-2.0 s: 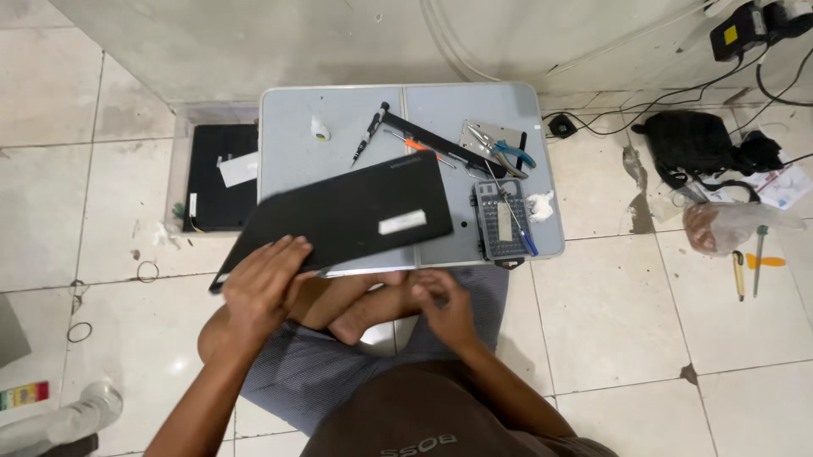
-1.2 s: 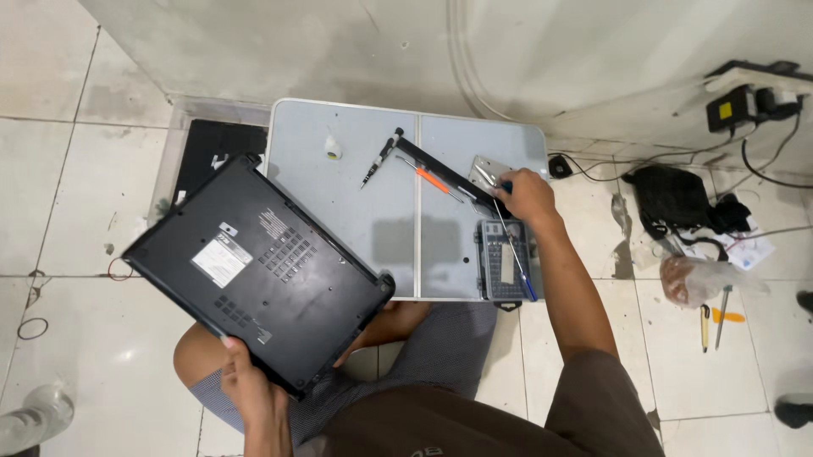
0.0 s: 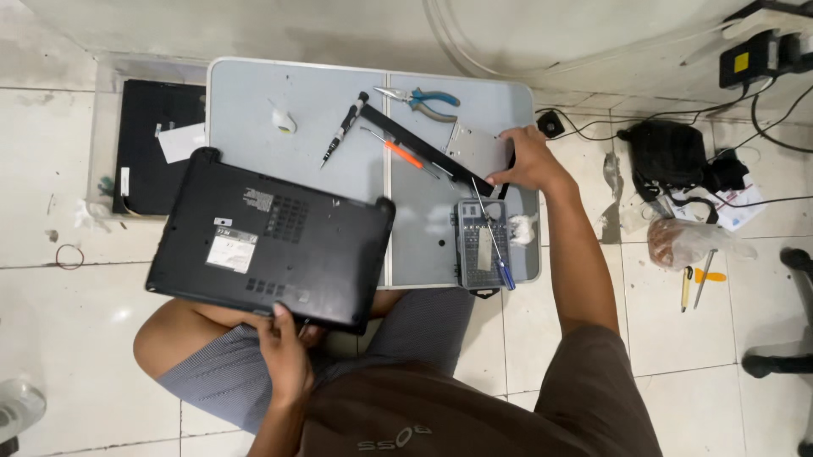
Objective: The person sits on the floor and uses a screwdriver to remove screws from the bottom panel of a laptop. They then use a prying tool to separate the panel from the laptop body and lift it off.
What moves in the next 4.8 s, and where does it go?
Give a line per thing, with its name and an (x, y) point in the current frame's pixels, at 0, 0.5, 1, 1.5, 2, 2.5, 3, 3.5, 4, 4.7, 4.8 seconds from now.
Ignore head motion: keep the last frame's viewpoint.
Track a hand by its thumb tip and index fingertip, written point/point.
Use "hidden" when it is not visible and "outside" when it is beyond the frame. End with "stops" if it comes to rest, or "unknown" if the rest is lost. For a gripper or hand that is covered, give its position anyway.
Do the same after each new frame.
black laptop with white labels: (273, 244) (291, 242) (279, 252) (278, 248) (270, 245) (272, 245) (273, 246) (283, 241) (312, 239) (307, 230) (306, 236)
silver optical drive: (479, 155) (527, 117) (418, 250) (425, 257) (423, 257) (416, 260) (392, 259) hidden hidden hidden hidden
left hand: (275, 305)/(283, 315) (291, 291)/(302, 302) (285, 296)/(297, 301) (282, 295)/(294, 299) (275, 289)/(288, 289) (277, 290)/(279, 288) (285, 291)/(285, 287) (143, 299)/(146, 292) (228, 293)/(196, 276) (277, 221)/(263, 206) (319, 220)/(293, 189)
right hand: (489, 183)/(501, 137) (555, 105)/(577, 91) (448, 224)/(456, 198) (447, 232)/(462, 209) (441, 232)/(459, 210) (431, 235)/(452, 211) (391, 237)/(403, 211) (376, 283)/(400, 261) (384, 272)/(415, 251) (409, 151)/(411, 141) (396, 122)/(394, 105)

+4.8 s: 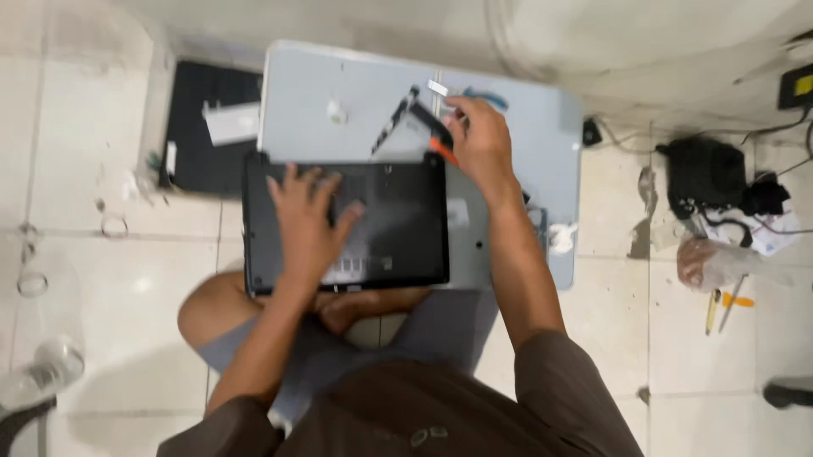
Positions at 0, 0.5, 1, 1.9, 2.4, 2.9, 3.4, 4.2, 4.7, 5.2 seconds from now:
long blue-handled screwdriver: (533, 247) (533, 247) (533, 248) (450, 277) (445, 264) (437, 257) (430, 254) (439, 252) (384, 221) (379, 215)
left hand: (361, 211)/(340, 179) (379, 211)/(356, 169) (428, 169)/(424, 155) (385, 248)/(388, 243) (347, 256)/(334, 240) (344, 254)/(324, 230) (336, 249)/(315, 223) (368, 249)/(367, 246) (354, 245)/(369, 231) (350, 252)/(367, 232)
right hand: (446, 119)/(445, 102) (513, 149)/(517, 141) (523, 268)/(540, 268) (475, 281)/(477, 272) (498, 275)/(499, 260) (487, 267)/(488, 252) (481, 262)/(484, 248) (468, 265)/(480, 245) (391, 220)/(390, 207) (383, 212)/(384, 201)

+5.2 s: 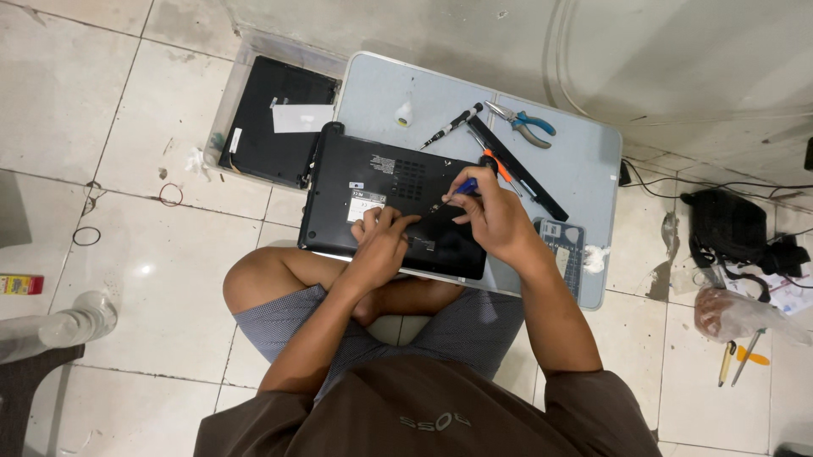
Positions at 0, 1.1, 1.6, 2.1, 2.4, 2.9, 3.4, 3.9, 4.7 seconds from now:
long blue-handled screwdriver: (447, 198) (434, 209) hidden hidden hidden (431, 212) (429, 213) (427, 214) (376, 202)
left hand: (401, 238)/(417, 222) (430, 211)/(435, 211) (444, 216)/(443, 213) (436, 214)/(438, 211) (439, 214)/(437, 211) (432, 213)/(433, 217) (434, 219)/(439, 227) (429, 211)/(439, 212) (396, 201)/(389, 184)
right hand: (456, 193)/(457, 184) (439, 231)/(422, 176) (430, 197)/(453, 194) (421, 200)/(451, 195) (421, 201)/(451, 196) (427, 237)/(426, 182) (429, 216)/(445, 211) (442, 218)/(461, 156) (449, 123)/(445, 118)

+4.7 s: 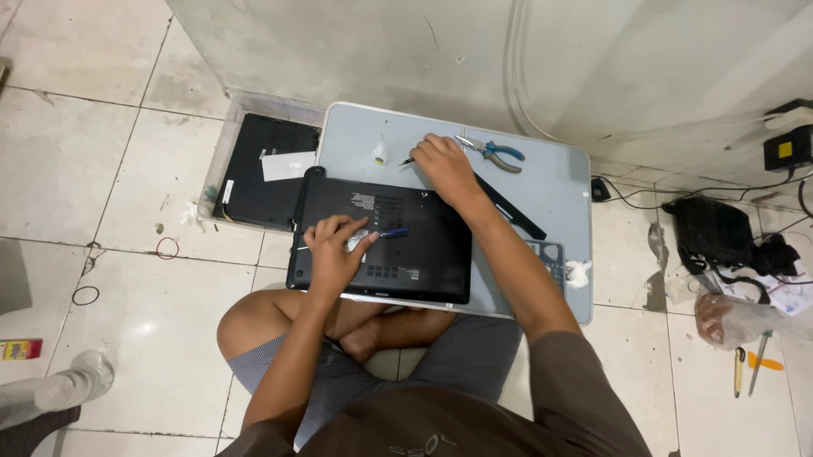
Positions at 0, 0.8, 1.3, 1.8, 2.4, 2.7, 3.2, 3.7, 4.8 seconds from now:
black and silver precision screwdriver: (417, 156) (441, 272) (455, 268) (506, 246) (507, 243) (539, 233) (594, 236) (584, 231) (579, 229)
screwdriver bit case with clear lids: (544, 269) (544, 269) (541, 281) (538, 282) (535, 277) (535, 285) (540, 282) (530, 281) (529, 282)
left hand: (374, 237)/(367, 222) (428, 285)/(434, 270) (484, 285)/(467, 274) (525, 281)/(504, 267) (527, 268)/(510, 259) (549, 257)/(533, 257) (598, 260)/(583, 247) (574, 242)/(586, 232) (562, 245)/(570, 242)
right hand: (419, 161)/(415, 157) (474, 260)/(468, 260) (583, 285)/(577, 285) (584, 288)/(568, 288) (580, 288)/(564, 288) (588, 291)/(580, 288) (526, 315)/(528, 309) (537, 276)/(536, 275) (530, 275)/(533, 277)

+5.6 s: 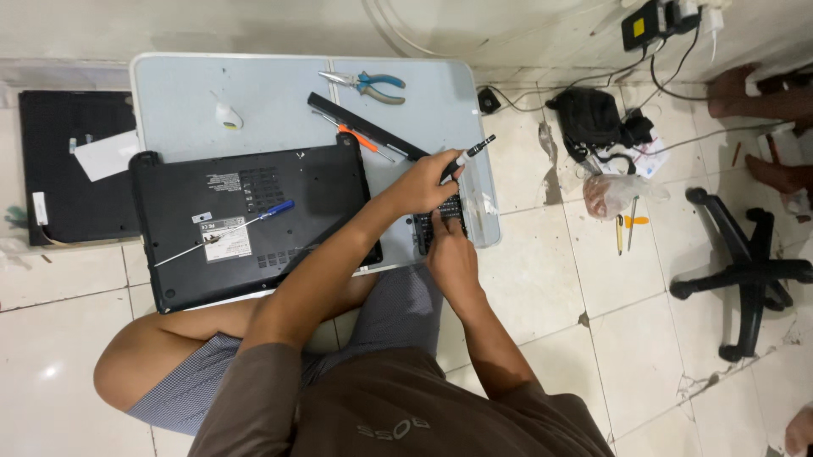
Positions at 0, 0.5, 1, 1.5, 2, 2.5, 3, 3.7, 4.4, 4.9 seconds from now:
black and silver precision screwdriver: (462, 159) (425, 172) (269, 230) (250, 241) (294, 249) (325, 256) (388, 233) (432, 193) hidden hidden
left hand: (454, 179)/(460, 174) (431, 198)/(421, 161) (291, 227)/(282, 242) (278, 238)/(268, 260) (326, 251)/(313, 267) (351, 262)/(340, 276) (412, 256)/(398, 244) (444, 206)/(432, 199) (467, 212)/(466, 197) (465, 251)/(464, 195)
right hand: (440, 238)/(435, 213) (465, 249)/(475, 231) (405, 252)/(414, 212) (448, 236)/(465, 214) (467, 237)/(461, 226) (399, 200)/(413, 207) (410, 205)/(419, 209) (505, 212)/(507, 196) stops

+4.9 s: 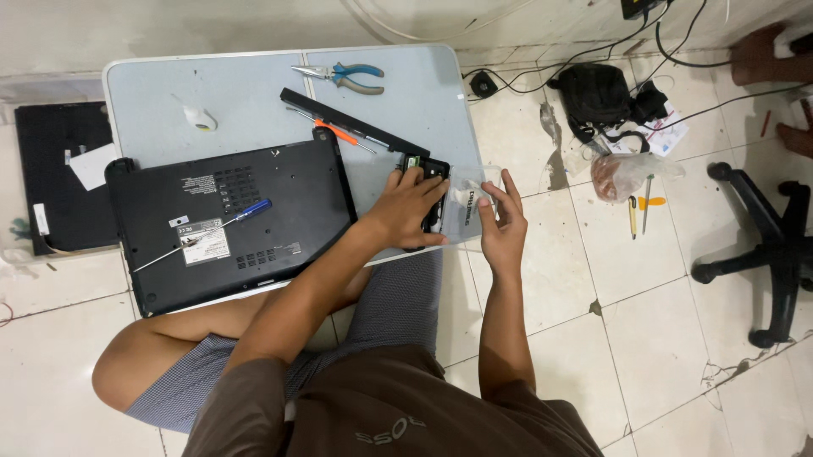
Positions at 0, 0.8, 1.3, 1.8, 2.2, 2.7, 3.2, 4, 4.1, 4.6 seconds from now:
left hand: (448, 242)/(446, 183) (419, 203)/(427, 183) (419, 207)/(429, 190) (432, 239)/(435, 196) (430, 239)/(433, 203) (430, 237)/(429, 203) (428, 244)/(429, 180) (403, 204)/(406, 175) (403, 206)/(405, 179) (401, 201)/(395, 191)
right hand: (483, 200)/(485, 184) (415, 256)/(433, 205) (496, 169)/(483, 180) (434, 183)/(444, 163) (435, 194)/(450, 158) (434, 191)/(450, 163) (475, 198)/(492, 179) (400, 224)/(432, 183) (394, 232)/(429, 185) (389, 230)/(400, 197)

